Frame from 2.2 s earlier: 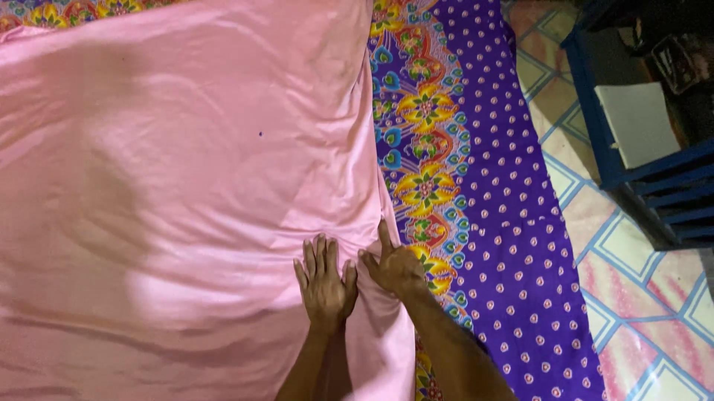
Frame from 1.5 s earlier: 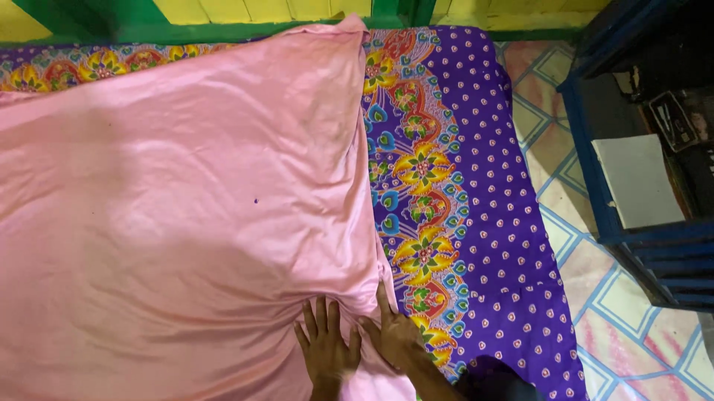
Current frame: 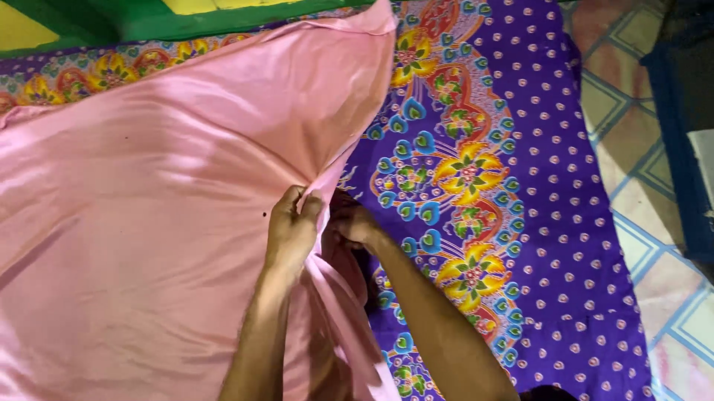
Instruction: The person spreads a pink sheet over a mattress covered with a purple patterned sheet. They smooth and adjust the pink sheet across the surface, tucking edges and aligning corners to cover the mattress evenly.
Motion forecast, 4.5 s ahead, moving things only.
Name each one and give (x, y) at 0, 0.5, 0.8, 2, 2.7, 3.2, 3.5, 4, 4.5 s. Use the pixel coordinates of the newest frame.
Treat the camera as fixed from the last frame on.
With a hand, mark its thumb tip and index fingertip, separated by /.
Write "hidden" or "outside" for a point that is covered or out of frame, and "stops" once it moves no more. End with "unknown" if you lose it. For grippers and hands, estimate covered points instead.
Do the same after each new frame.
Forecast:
pink satin sheet: (178, 223) (184, 227) (199, 230) (211, 220) (229, 269) (198, 343) outside outside outside
left hand: (316, 199)/(320, 203) (388, 203)/(383, 193) (396, 288)/(369, 288) (432, 310)/(414, 275) (428, 301)/(418, 276) (379, 353)/(375, 337) outside outside outside
right hand: (326, 224)/(325, 219) (402, 171)/(382, 175) (384, 163)/(384, 169) (436, 273)/(436, 260) (437, 268)/(431, 259) (427, 295)/(428, 296) outside outside outside

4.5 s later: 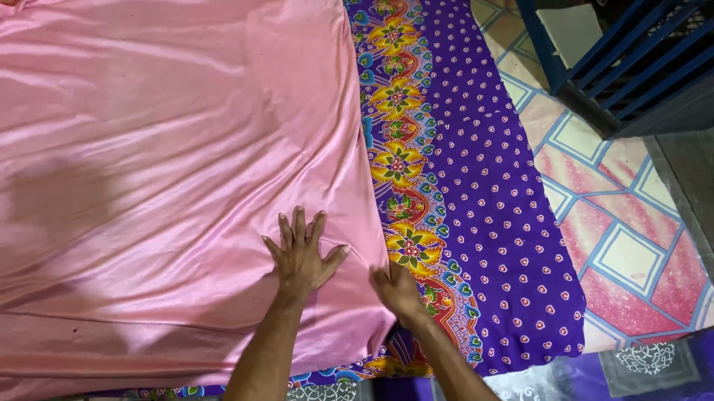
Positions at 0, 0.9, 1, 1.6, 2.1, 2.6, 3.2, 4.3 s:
pink satin sheet: (178, 150) (195, 186) (193, 185) (178, 166) (182, 126) (183, 48) (193, 40) (214, 17)
left hand: (344, 252)/(322, 214) (346, 349)/(350, 334) (353, 363)/(354, 352) (348, 275)/(348, 273) (332, 163)/(327, 140) (329, 119)/(317, 101) (335, 102)/(325, 98) (324, 1)/outside
right hand: (368, 271)/(374, 285) (372, 338)/(379, 352) (377, 346)/(389, 366) (388, 258)/(385, 260) (352, 152)/(350, 137) (348, 129)/(353, 116) (356, 130)/(364, 124) (359, 22)/(359, 42)

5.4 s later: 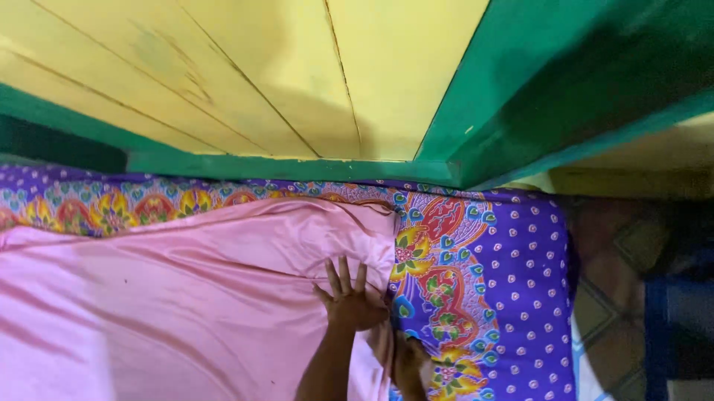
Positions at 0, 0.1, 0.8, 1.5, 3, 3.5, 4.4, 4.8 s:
pink satin sheet: (201, 317) (206, 329) (195, 325) (281, 301) (268, 350) (268, 366) (225, 380) (234, 385)
left hand: (387, 312)/(362, 264) (381, 312)/(362, 266) (389, 319)/(364, 266) (375, 301)/(381, 259) (355, 264)/(364, 251) (357, 252)/(363, 244) (361, 278)/(358, 279) (321, 230)/(328, 221)
right hand: (402, 338)/(401, 357) (406, 344)/(402, 359) (396, 323)/(398, 326) (378, 327)/(396, 336) (346, 316)/(367, 301) (347, 307)/(373, 305) (335, 265)/(346, 260) (355, 281)/(347, 279)

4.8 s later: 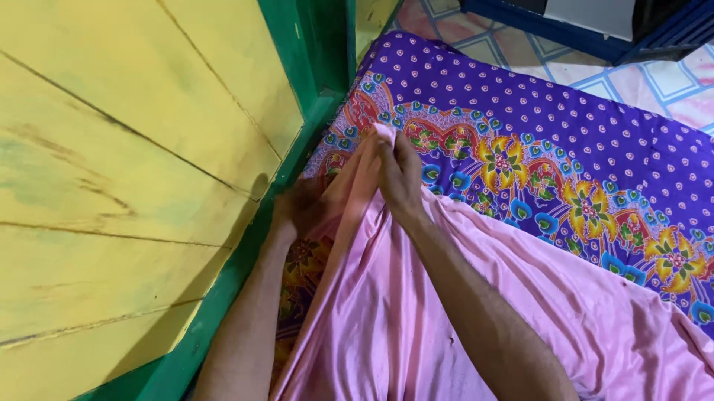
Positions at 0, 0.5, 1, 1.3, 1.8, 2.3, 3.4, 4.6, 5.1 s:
pink satin sheet: (446, 334) (440, 330) (441, 347) (444, 345) (452, 335) (469, 342) outside outside outside
left hand: (323, 199)/(318, 198) (280, 251)/(283, 256) (297, 210)/(292, 213) (332, 201)/(327, 188) (330, 167)/(325, 162) (488, 236)/(491, 218) (592, 297)/(592, 258) outside outside
right hand: (381, 143)/(376, 151) (350, 121)/(343, 111) (375, 188)/(372, 178) (445, 214)/(447, 202) (471, 203)/(469, 197) (501, 230)/(503, 213) outside outside outside

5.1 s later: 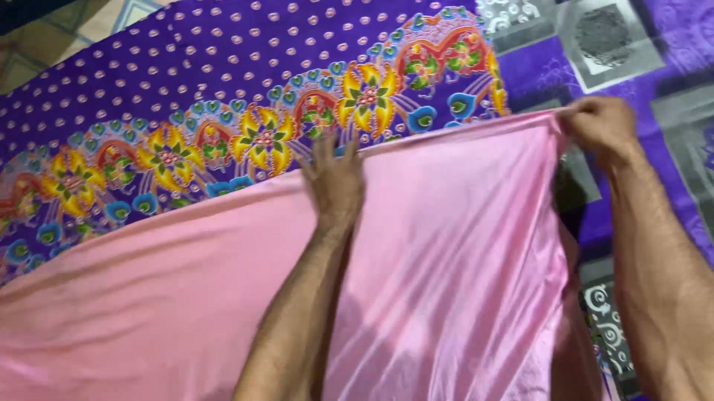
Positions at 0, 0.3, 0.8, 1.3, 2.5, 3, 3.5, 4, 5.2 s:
pink satin sheet: (329, 301) (293, 309) (265, 339) (240, 340) (137, 365) (124, 361) (182, 348) (305, 321) outside
left hand: (361, 157)/(356, 146) (364, 159)/(360, 144) (205, 216)/(201, 203) (206, 241)/(187, 224) (48, 289)/outside (48, 292)/outside (124, 267)/(79, 251) (308, 241)/(288, 201) (285, 275)/(255, 242)
right hand: (554, 117)/(558, 123) (558, 110)/(565, 95) (401, 160)/(402, 145) (310, 190)/(308, 163) (68, 296)/(78, 255) (68, 298)/(86, 249) (161, 269)/(166, 230) (360, 219)/(390, 187) (345, 215)/(380, 181)

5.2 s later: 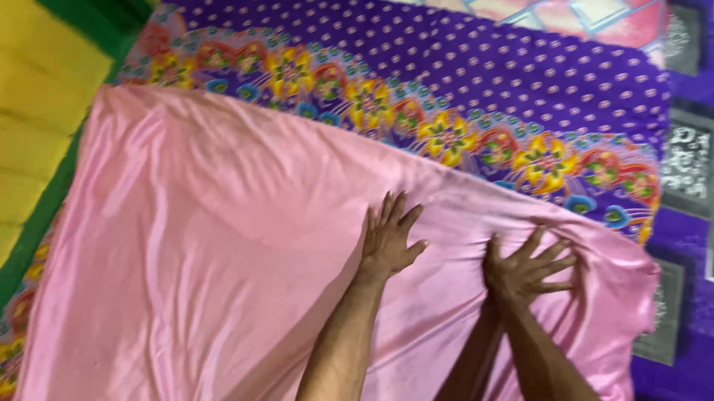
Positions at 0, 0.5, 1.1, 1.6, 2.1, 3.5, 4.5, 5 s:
pink satin sheet: (290, 278) (231, 333) (214, 346) (195, 332) (194, 327) (203, 326) (116, 356) outside
left hand: (425, 244)/(418, 207) (273, 296)/(253, 268) (164, 363)/(126, 350) (144, 350)/(87, 346) (152, 360)/(106, 332) outside outside outside
right hand: (498, 235)/(542, 231) (496, 243)/(541, 239) (199, 352)/(206, 311) (192, 343)/(202, 300) (194, 336)/(204, 293) (29, 379)/(30, 368) (4, 382)/outside (10, 373)/outside

